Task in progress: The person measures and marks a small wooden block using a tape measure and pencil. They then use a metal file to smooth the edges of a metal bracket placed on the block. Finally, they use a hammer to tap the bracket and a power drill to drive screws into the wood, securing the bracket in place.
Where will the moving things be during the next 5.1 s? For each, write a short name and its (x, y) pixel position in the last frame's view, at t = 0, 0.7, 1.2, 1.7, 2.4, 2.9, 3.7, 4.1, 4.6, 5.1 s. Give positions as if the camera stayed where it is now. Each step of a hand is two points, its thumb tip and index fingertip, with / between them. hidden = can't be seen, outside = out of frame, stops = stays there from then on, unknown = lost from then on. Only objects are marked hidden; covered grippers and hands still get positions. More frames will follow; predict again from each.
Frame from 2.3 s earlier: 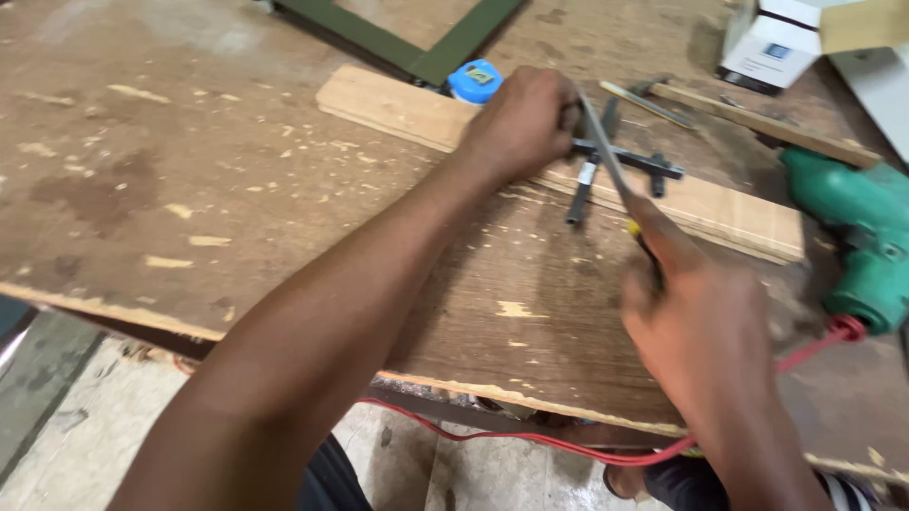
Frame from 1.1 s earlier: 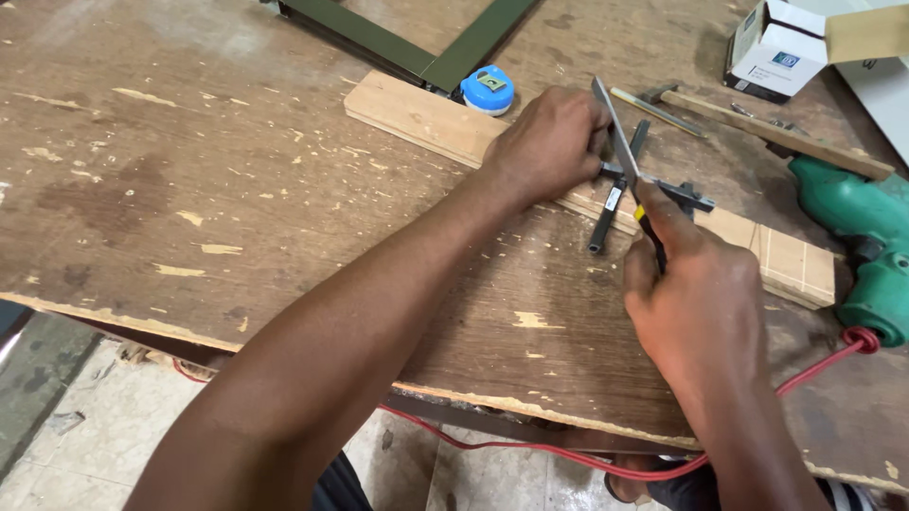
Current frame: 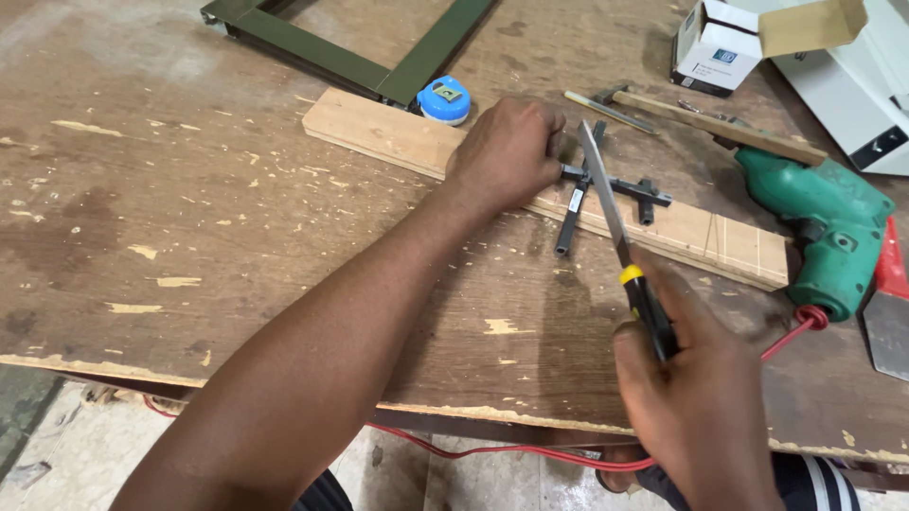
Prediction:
metal file with black and yellow handle: (621, 248) (621, 262) (618, 252) (738, 197) (616, 228) (606, 221) (589, 211) (586, 207) (653, 158) (653, 125)
black cross-shaped metal bracket: (584, 177) (586, 174) (572, 168) (571, 159) (571, 162) (569, 161) (567, 159) (565, 160) (569, 161) (555, 158)
long light wooden block: (547, 192) (547, 192) (547, 192) (547, 192) (547, 192) (547, 192) (547, 192) (547, 192) (547, 192) (519, 153)
left hand: (551, 154)/(543, 154) (553, 155)/(550, 153) (538, 147)/(535, 144) (541, 139)/(534, 134) (535, 147)/(536, 136) (532, 145)/(530, 138) (533, 141)/(532, 134) (533, 142)/(532, 134) (536, 143)/(533, 134) (520, 147)/(520, 135)
right hand: (636, 339)/(655, 269) (621, 321)/(633, 247) (624, 300)/(626, 236) (750, 299)/(767, 228) (636, 306)/(643, 245) (622, 293)/(628, 230) (600, 276)/(601, 209) (592, 270)/(592, 199) (664, 241)/(675, 171) (680, 165)/(685, 128)

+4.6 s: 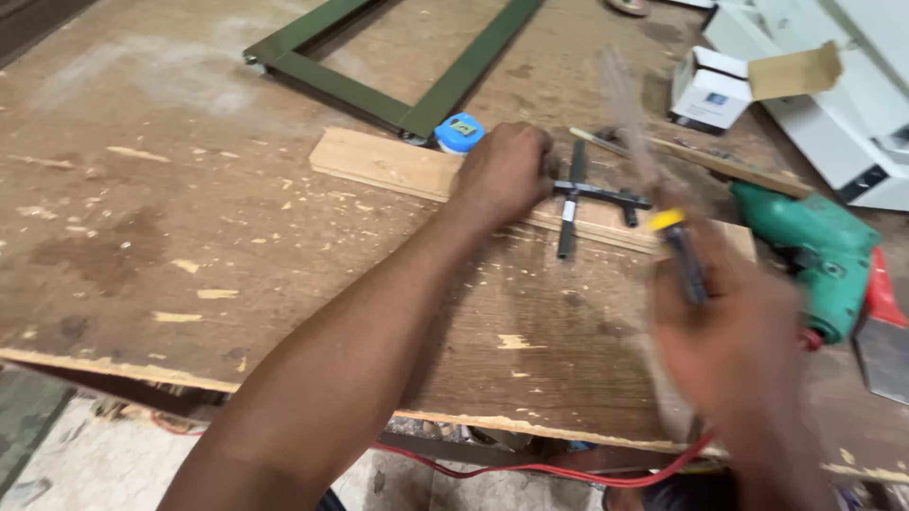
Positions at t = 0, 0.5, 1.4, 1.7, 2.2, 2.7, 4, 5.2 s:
metal file with black and yellow handle: hidden hidden (731, 133) (732, 138) (746, 142) (731, 149) (718, 157) (728, 123)
black cross-shaped metal bracket: (574, 190) (561, 188) (546, 178) (545, 177) (544, 176) (541, 175) (541, 174) (534, 184)
long light wooden block: (531, 199) (528, 186) (520, 183) stops
left hand: (543, 173)/(540, 164) (528, 177)/(528, 165) (504, 168)/(507, 166) (504, 165)/(506, 164) (504, 163)/(506, 162) (503, 162)/(506, 162) (502, 162)/(504, 163) (497, 173)/(497, 170)
right hand: (665, 266)/(674, 201) (678, 195)/(683, 162) (641, 231)/(641, 195) (645, 232)/(643, 195) (641, 230)/(643, 196) (633, 229)/(632, 194) (629, 232)/(627, 198) (621, 232)/(618, 201)

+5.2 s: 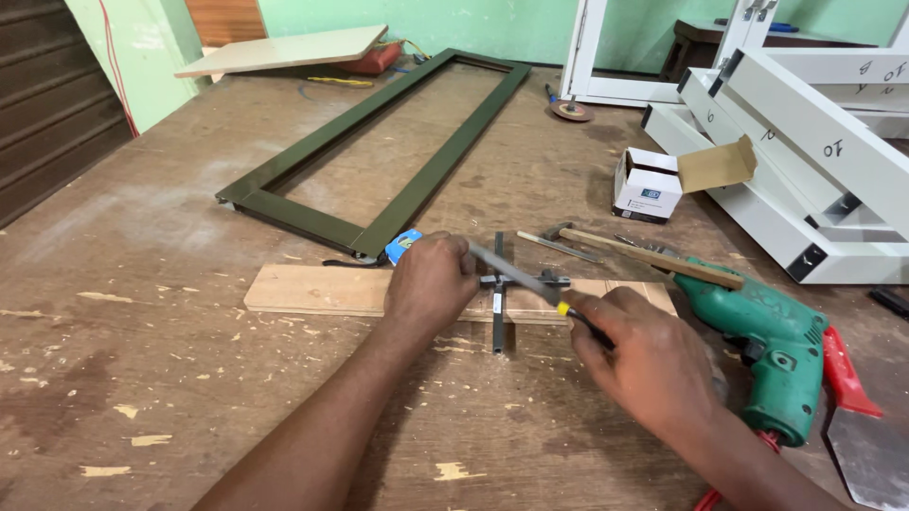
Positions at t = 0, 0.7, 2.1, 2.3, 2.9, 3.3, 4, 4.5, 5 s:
metal file with black and yellow handle: (544, 292) (674, 246) (710, 241) stops
black cross-shaped metal bracket: (498, 282) (507, 280) (506, 283) (507, 284) (515, 287) (517, 285) (517, 285) (513, 281) (510, 280)
small metal screw: hidden hidden hidden hidden hidden hidden hidden (662, 171) (619, 218)
left hand: (462, 275)/(461, 273) (472, 275)/(471, 271) (472, 280)/(471, 273) (472, 280)/(473, 274) (481, 283)/(480, 274) (484, 282)/(480, 273) (484, 281)/(484, 271) (481, 272)/(482, 266) (474, 273)/(472, 267)
right hand: (581, 329)/(575, 298) (692, 275)/(710, 249) (749, 191)/(766, 176) (664, 154)/(673, 143) (653, 185)/(667, 171) (650, 183)/(669, 173) (663, 170)/(673, 158) (677, 174)/(677, 174) (631, 227)/(629, 215)

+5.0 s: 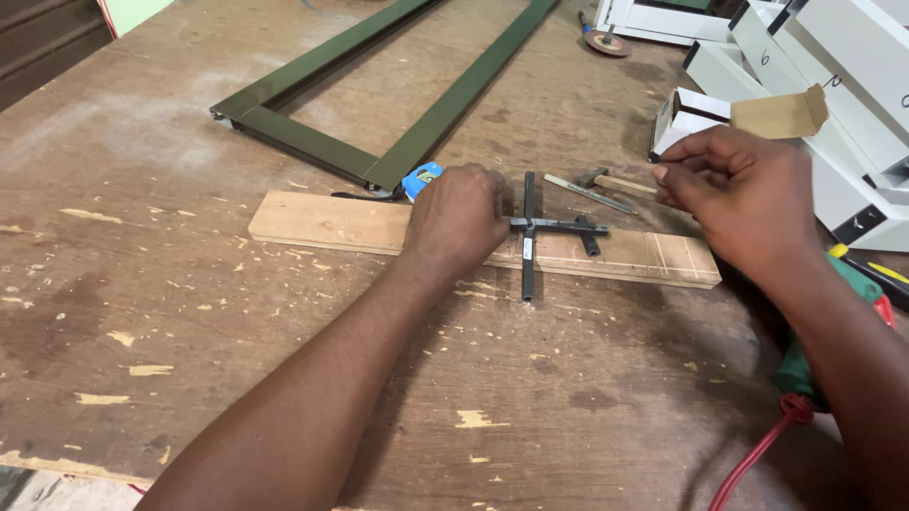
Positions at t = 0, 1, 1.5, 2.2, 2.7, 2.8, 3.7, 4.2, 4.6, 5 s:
black cross-shaped metal bracket: (528, 226) (536, 233) (524, 223) (526, 224) (526, 250) (526, 249) (520, 215) stops
wooden-handled hammer: (636, 190) (636, 190) (674, 197) (639, 107) (580, 129) (579, 133) (576, 162) (695, 140) (686, 224) (676, 232)
small metal screw: (655, 165) (557, 226) hidden hidden hidden hidden hidden hidden hidden hidden
left hand: (490, 217)/(488, 210) (536, 224)/(530, 220) (508, 217)/(499, 218) (515, 197)/(506, 209) (543, 217)/(532, 225) (548, 221)/(538, 228) (555, 273)/(584, 246) (537, 263)/(583, 238) stops
right hand: (667, 175)/(666, 162) (575, 236)/(576, 219) (651, 193)/(666, 159) (621, 190)/(629, 195) (570, 230)/(572, 219) (577, 232)/(579, 222) (600, 234)/(606, 229) (716, 198)/(704, 197) (747, 271)/(730, 233) (744, 281)/(723, 244)

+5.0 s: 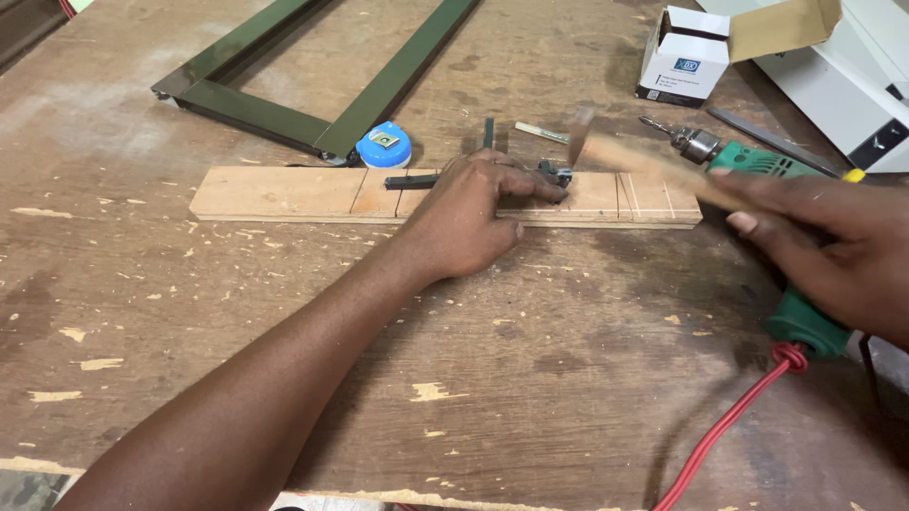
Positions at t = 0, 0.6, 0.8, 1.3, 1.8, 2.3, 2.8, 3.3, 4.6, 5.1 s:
wooden-handled hammer: (660, 173) (665, 170) (676, 158) (680, 154) (658, 183) (701, 132) (688, 138) (651, 179) (656, 182) (649, 187)
left hand: (510, 225)/(558, 195) (508, 224)/(558, 194) (509, 223)/(560, 193) (506, 225)/(556, 195) (507, 224)/(553, 193) (498, 203)/(525, 195) (458, 179)/(468, 166) stops
right hand: (743, 222)/(720, 182) (767, 215)/(753, 187) (773, 211)/(747, 173) (766, 212)/(741, 182) (759, 215)/(734, 190) (795, 184)/(779, 152) (770, 196)/(746, 164) (756, 212)/(730, 193) (766, 214)/(743, 209) (759, 218)/(738, 212)

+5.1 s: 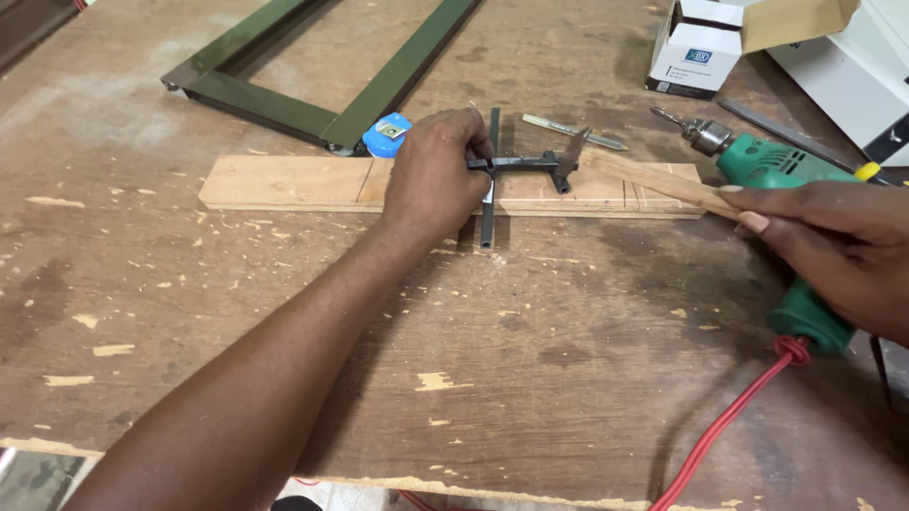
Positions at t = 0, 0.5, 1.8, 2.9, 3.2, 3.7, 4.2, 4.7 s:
black cross-shaped metal bracket: (493, 166) (494, 166) (498, 165) (517, 166) stops
wooden-handled hammer: (658, 180) (658, 181) (641, 80) (560, 102) stops
green power drill with red cord: (784, 170) (784, 170) (784, 170) (792, 195) (900, 136) outside outside outside
left hand: (467, 170)/(475, 157) (469, 170)/(475, 154) (478, 171)/(483, 154) (498, 172)/(501, 154) (501, 173)/(505, 153) stops
right hand: (770, 212)/(748, 206) (767, 212)/(746, 204) (682, 104)/(678, 72) (781, 219)/(798, 224) outside outside outside (735, 21)/outside

